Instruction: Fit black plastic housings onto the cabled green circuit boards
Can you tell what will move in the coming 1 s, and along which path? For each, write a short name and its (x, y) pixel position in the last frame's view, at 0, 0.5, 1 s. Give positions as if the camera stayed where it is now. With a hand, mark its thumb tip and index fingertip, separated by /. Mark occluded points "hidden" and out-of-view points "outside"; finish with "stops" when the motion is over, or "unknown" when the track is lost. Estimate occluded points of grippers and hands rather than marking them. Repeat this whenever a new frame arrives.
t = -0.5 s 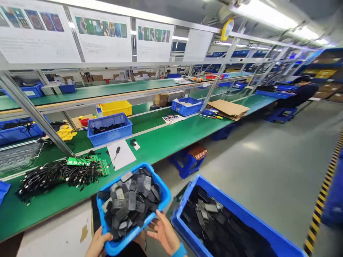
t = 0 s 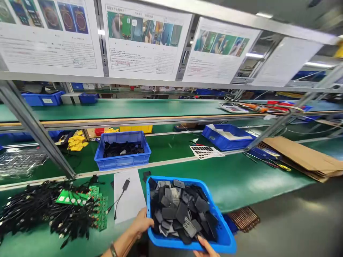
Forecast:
light blue basket of black housings: (185, 213) (179, 149) (170, 148)
left hand: (150, 234)/(152, 224) (157, 157)/(156, 160) (118, 156)/(117, 157)

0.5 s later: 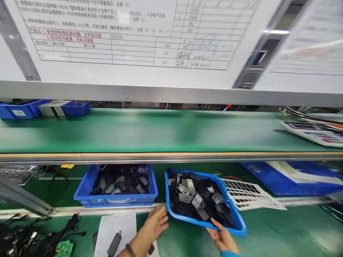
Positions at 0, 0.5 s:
light blue basket of black housings: (201, 201) (185, 183)
left hand: (162, 210)/(161, 208) (107, 192)/(105, 192)

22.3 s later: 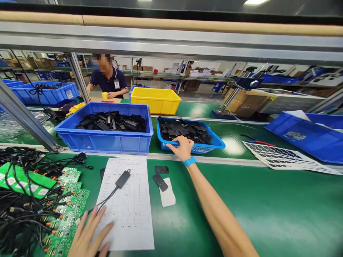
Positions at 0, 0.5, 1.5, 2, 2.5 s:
light blue basket of black housings: (188, 136) (179, 134) stops
pair of black plastic housing shells: (161, 177) (161, 177) (153, 175) (125, 204) hidden
small white paper slip: (167, 193) (167, 193) (167, 193) (167, 193) (162, 185)
left hand: (101, 238)/(115, 224) (119, 201)/(121, 184) (123, 212)/(127, 191) (122, 204)/(123, 204) unknown
right hand: (166, 142)/(173, 144) (162, 158)/(164, 148) (154, 177)/(149, 172) (152, 195)/(147, 185) (163, 176)/(166, 177)

